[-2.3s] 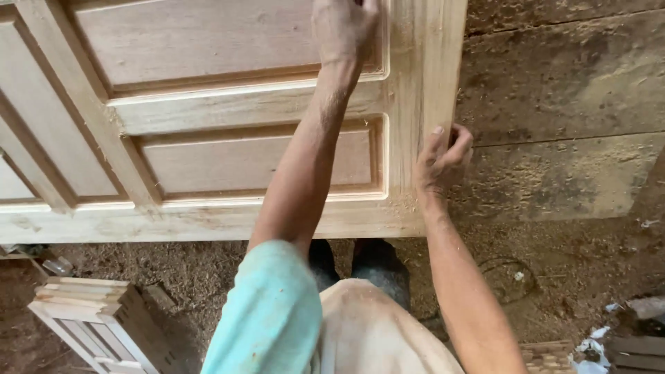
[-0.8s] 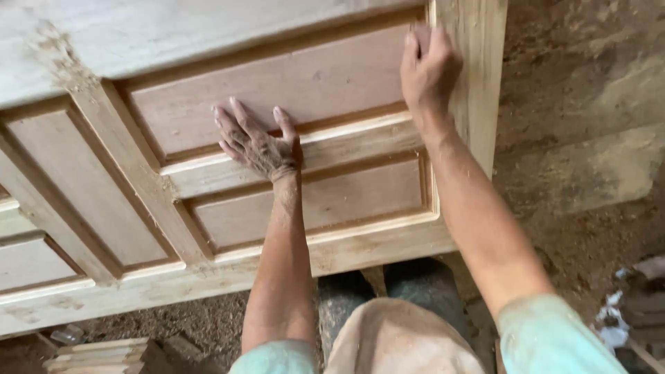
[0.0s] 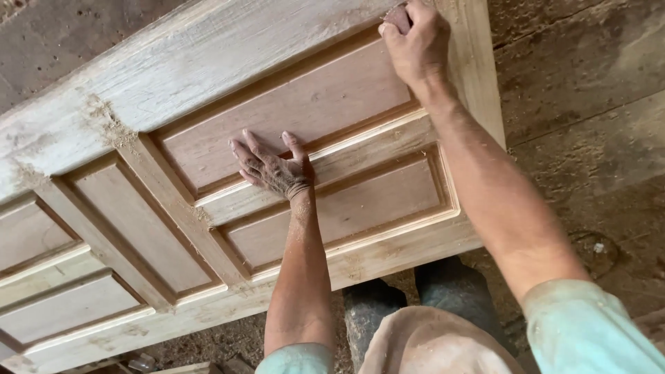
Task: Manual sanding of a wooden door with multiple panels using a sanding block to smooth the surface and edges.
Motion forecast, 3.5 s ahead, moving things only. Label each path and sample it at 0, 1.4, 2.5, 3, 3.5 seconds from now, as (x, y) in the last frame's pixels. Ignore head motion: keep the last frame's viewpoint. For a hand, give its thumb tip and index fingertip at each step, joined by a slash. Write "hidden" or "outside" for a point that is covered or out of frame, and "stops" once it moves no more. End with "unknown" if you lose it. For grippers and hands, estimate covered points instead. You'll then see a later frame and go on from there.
folded reddish-brown sandpaper block: (397, 19) hidden (225, 220) (222, 223) (297, 259)
left hand: (284, 136)/(243, 132) (212, 271)/(182, 275) (206, 276)/(186, 288) (209, 275)/(192, 284) (215, 266)/(194, 281)
right hand: (389, 26)/(400, 32) (286, 196)/(284, 203) (231, 217)/(228, 216) (226, 224)/(228, 222) (296, 261)/(300, 261)

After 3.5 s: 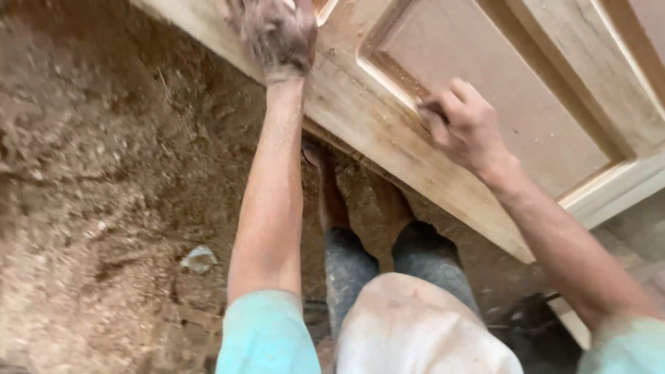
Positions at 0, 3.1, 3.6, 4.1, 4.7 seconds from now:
folded reddish-brown sandpaper block: (431, 108) (499, 162) (389, 202) (384, 141) (370, 79)
right hand: (427, 108)/(433, 114) (489, 151)/(501, 161) (412, 173)/(390, 197) (404, 132)/(386, 120) (469, 159)/(473, 167)

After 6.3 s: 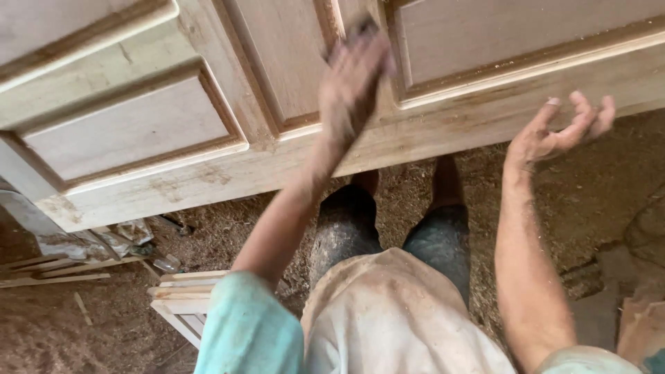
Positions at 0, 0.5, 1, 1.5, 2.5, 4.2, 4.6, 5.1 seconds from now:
folded reddish-brown sandpaper block: (353, 36) outside outside outside outside hidden (346, 20) (354, 146)
left hand: (368, 58)/(382, 41) (386, 25)/(409, 8) outside (379, 21)/outside (381, 25)/outside unknown
right hand: (560, 101)/(588, 92) (562, 94)/(599, 82) (565, 92)/(600, 80) (569, 89)/(599, 80) (565, 93)/(598, 82) (559, 92)/(597, 78) outside outside

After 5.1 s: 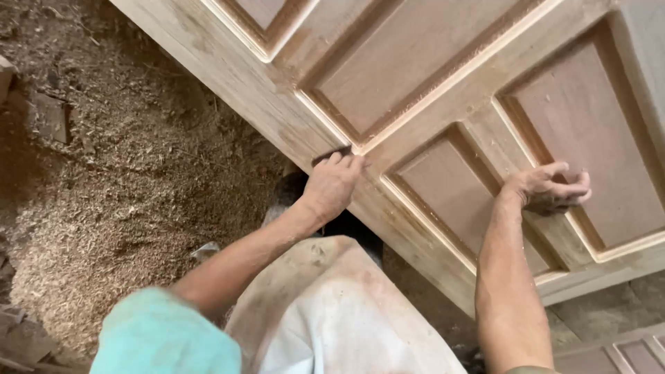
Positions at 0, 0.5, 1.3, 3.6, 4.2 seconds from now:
folded reddish-brown sandpaper block: (332, 157) (456, 69) (313, 100) hidden outside
left hand: (355, 164)/(363, 154) (490, 79)/(492, 58) (321, 111)/(315, 121) unknown
right hand: (565, 170)/(579, 173) (568, 172)/(582, 175) (570, 174)/(586, 176) (558, 174)/(574, 178) (498, 95)/(520, 110)

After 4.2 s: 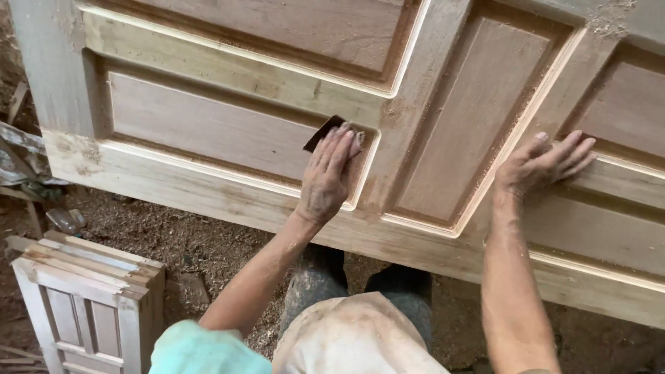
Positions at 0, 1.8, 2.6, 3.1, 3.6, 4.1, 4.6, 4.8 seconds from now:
folded reddish-brown sandpaper block: (330, 135) (141, 54) (128, 126) (287, 224) (379, 212) (360, 187) (368, 156) (358, 181)
left hand: (358, 152)/(357, 130) (185, 72)/(178, 43) (152, 101)/(164, 88) (279, 225)/(291, 201) (181, 163)/(146, 145) (175, 81)/(134, 73) (174, 93)/(133, 81) (173, 92)/(131, 79)
right hand: (554, 135)/(584, 131) (563, 144)/(576, 142) (581, 132)/(587, 134) (368, 199)/(378, 168) (374, 204)/(373, 208) (355, 180)/(359, 193) (366, 152)/(367, 154) (356, 177)/(355, 180)

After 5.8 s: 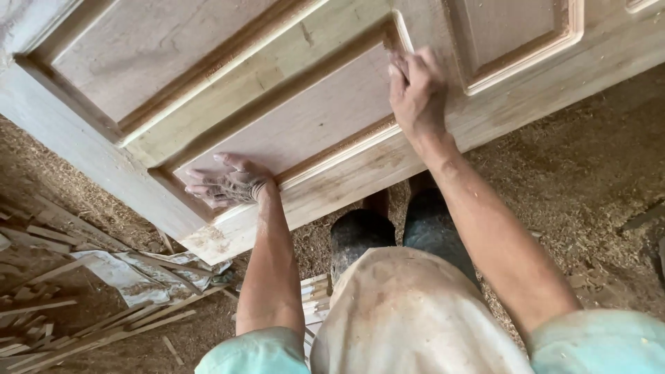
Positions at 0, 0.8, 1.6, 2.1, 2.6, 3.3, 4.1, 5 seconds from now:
folded reddish-brown sandpaper block: (400, 65) (410, 83) (411, 71) (423, 92) (398, 32) (311, 245) (291, 237) (311, 236)
left hand: (214, 158)/(185, 172) (212, 157)/(185, 172) (210, 154)/(187, 172) (215, 152)/(188, 170) (221, 150)/(190, 170) (300, 243)/(294, 225) (285, 244)/(281, 223) (302, 277)/(306, 256)
right hand: (396, 62)/(397, 70) (405, 79)/(407, 86) (403, 73)/(406, 76) (413, 96)/(423, 98) (391, 32)/(403, 45) (298, 251)/(289, 221) (273, 223)/(279, 222) (292, 205)/(310, 200)

